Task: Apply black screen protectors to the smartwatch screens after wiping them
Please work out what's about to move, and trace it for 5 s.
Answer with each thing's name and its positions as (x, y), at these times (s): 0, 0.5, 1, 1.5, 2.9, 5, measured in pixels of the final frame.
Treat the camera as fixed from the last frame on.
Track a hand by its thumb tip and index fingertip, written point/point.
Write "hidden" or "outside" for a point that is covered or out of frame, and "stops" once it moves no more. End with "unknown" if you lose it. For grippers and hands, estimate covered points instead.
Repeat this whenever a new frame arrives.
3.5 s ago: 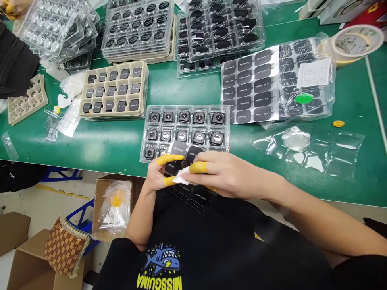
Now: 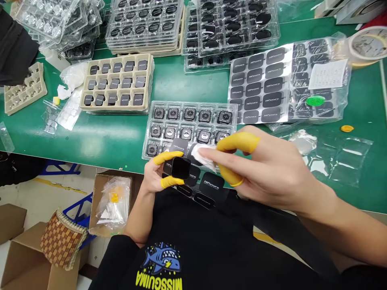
black smartwatch body: (181, 168) (176, 166) (179, 168) (176, 168) (176, 170) (168, 169)
white cleaning wipe: (201, 154) (180, 166) (200, 159) (186, 162) (193, 159) hidden
small clear sheet of black screen protectors: (197, 175) (192, 178) (194, 176) (191, 177) (189, 180) (183, 166)
left hand: (183, 186)/(179, 155) (182, 184)/(178, 154) (181, 185)/(177, 154) (181, 186)/(177, 155) (177, 186)/(174, 157) (175, 186)/(164, 159)
right hand: (218, 158)/(196, 154) (193, 173)/(178, 168) (213, 165)/(198, 160) (200, 168)/(187, 163) (199, 163)/(192, 164) unknown

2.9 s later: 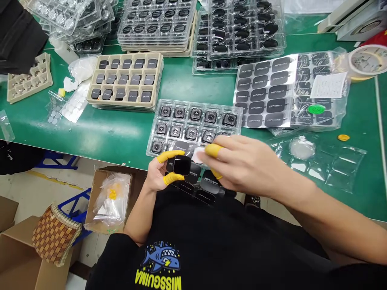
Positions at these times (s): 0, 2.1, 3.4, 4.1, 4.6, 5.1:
black smartwatch body: (182, 165) (175, 163) (183, 183) (191, 183) (189, 187) (193, 186)
white cleaning wipe: (199, 155) hidden (343, 168) stops
small clear sheet of black screen protectors: (195, 175) (189, 161) (192, 169) (201, 173) (204, 180) (207, 181)
left hand: (183, 180)/(181, 153) (181, 181)/(171, 154) (186, 198)/(182, 171) (193, 198)/(193, 171) (189, 206)/(194, 176) (195, 202)/(197, 174)

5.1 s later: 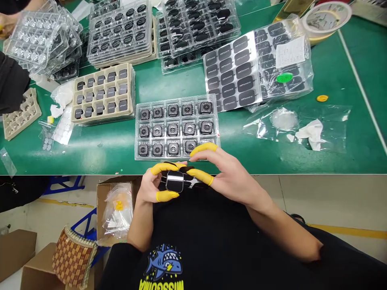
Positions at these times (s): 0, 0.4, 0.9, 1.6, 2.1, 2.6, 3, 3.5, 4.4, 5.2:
black smartwatch body: (175, 182) (176, 182) (175, 171) (170, 175) (168, 171) (168, 174) (160, 169) (168, 173) (166, 174) (162, 172)
small clear sheet of black screen protectors: (187, 175) (188, 178) (186, 172) (182, 171) (182, 168) stops
left hand: (179, 198)/(177, 170) (180, 200)/(178, 171) (180, 184)/(175, 161) (177, 189)/(170, 163) (176, 183)/(164, 161) (176, 185)/(165, 161) (170, 179)/(156, 159) (177, 185)/(164, 160) (176, 187)/(162, 163) (172, 183)/(157, 161)
right hand: (190, 170)/(189, 164) (189, 170)/(192, 169) (199, 159)/(191, 164) (187, 165)/(188, 159) (181, 172)/(181, 161) (181, 174)/(181, 162) (192, 165)/(195, 145) (184, 166)/(183, 151) (182, 173)/(182, 160) (191, 168)/(197, 142)

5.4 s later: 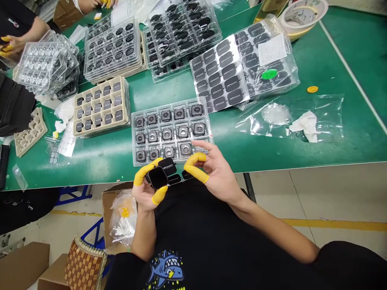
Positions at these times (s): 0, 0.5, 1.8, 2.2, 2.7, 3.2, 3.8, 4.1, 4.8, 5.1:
black smartwatch body: (158, 178) (160, 182) (161, 182) (161, 184) (163, 190) (155, 187) (157, 185) (151, 179) (156, 177) (158, 179)
small clear sheet of black screen protectors: (176, 172) (180, 174) (177, 173) (178, 175) (180, 180) (177, 181) (180, 179) (177, 178) (173, 175) (173, 174)
left hand: (167, 188)/(152, 168) (166, 195)/(155, 170) (171, 193)/(157, 170) (171, 197)/(157, 172) (173, 204)/(161, 177) (164, 201)/(151, 175) (164, 199)/(151, 174) (156, 188)/(142, 168) (166, 187)/(153, 166) (168, 190)/(153, 168)
right hand: (185, 168)/(190, 143) (188, 163)/(193, 147) (174, 174)/(175, 156) (172, 181)/(175, 158) (175, 179)/(176, 166) (176, 183)/(180, 164) (192, 167)/(189, 180) (196, 163)/(191, 173) (189, 167)/(193, 150) (173, 176)/(175, 158)

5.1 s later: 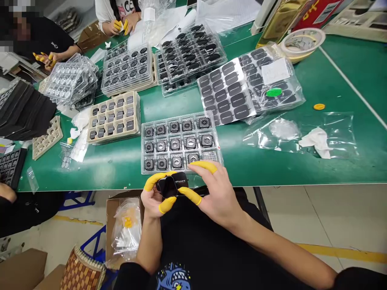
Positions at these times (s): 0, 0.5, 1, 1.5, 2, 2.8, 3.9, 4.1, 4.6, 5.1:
black smartwatch body: (167, 187) (164, 192) (160, 195) (162, 197) (155, 180) (160, 178) (160, 177) (160, 176) (159, 174) (167, 174)
small clear sheet of black screen protectors: (182, 183) (182, 187) (180, 195) (182, 194) (178, 186) (180, 188) (178, 191) (181, 192) (178, 190) (183, 179)
single black screen protector: hidden hidden hidden hidden hidden hidden (185, 186) (186, 186) (188, 190) (213, 176)
left hand: (177, 199)/(163, 176) (168, 207)/(162, 181) (156, 211)/(168, 183) (164, 214)/(164, 184) (158, 187)/(159, 168) (155, 187)/(162, 164) (155, 184)/(162, 169) (157, 183)/(162, 167) (159, 181)/(160, 167) (175, 183)/(164, 164)
right hand: (182, 185)/(185, 167) (179, 189)/(182, 167) (183, 190)/(184, 170) (179, 192)/(180, 175) (188, 187)/(188, 169) (192, 191)/(191, 188) (187, 187)/(177, 181) (189, 184)/(182, 182) (193, 189)/(189, 202) (220, 177)/(221, 177)

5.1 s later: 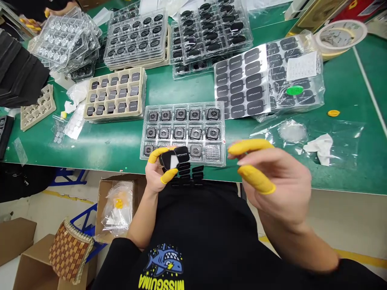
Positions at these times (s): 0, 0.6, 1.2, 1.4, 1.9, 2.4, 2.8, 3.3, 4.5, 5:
black smartwatch body: (169, 160) (181, 165) (181, 165) (181, 165) (181, 165) (180, 165) (180, 165) (179, 164) (181, 165) (184, 169)
small clear sheet of black screen protectors: (186, 167) (192, 176) (192, 176) (192, 177) (192, 177) (191, 177) (190, 178) (190, 177) (193, 165) (195, 183)
single black screen protector: (225, 167) (182, 164) (181, 164) (181, 164) (181, 164) (180, 164) (180, 165) (179, 164) (181, 165) (185, 169)
left hand: (177, 170)/(167, 150) (187, 179)/(176, 155) (186, 179)/(178, 154) (185, 179)/(178, 154) (185, 180)/(178, 154) (184, 179)/(176, 154) (183, 179)/(176, 154) (184, 179)/(177, 154) (184, 181)/(177, 154) (191, 181)/(187, 158)
right hand: (233, 168)/(234, 168) (182, 157)/(188, 161) (182, 158)/(187, 161) (182, 158)/(187, 161) (181, 159)/(186, 161) (180, 160)/(185, 161) (177, 160)/(185, 162) (178, 159)/(184, 162) (182, 169)/(181, 159) (184, 164)/(186, 164)

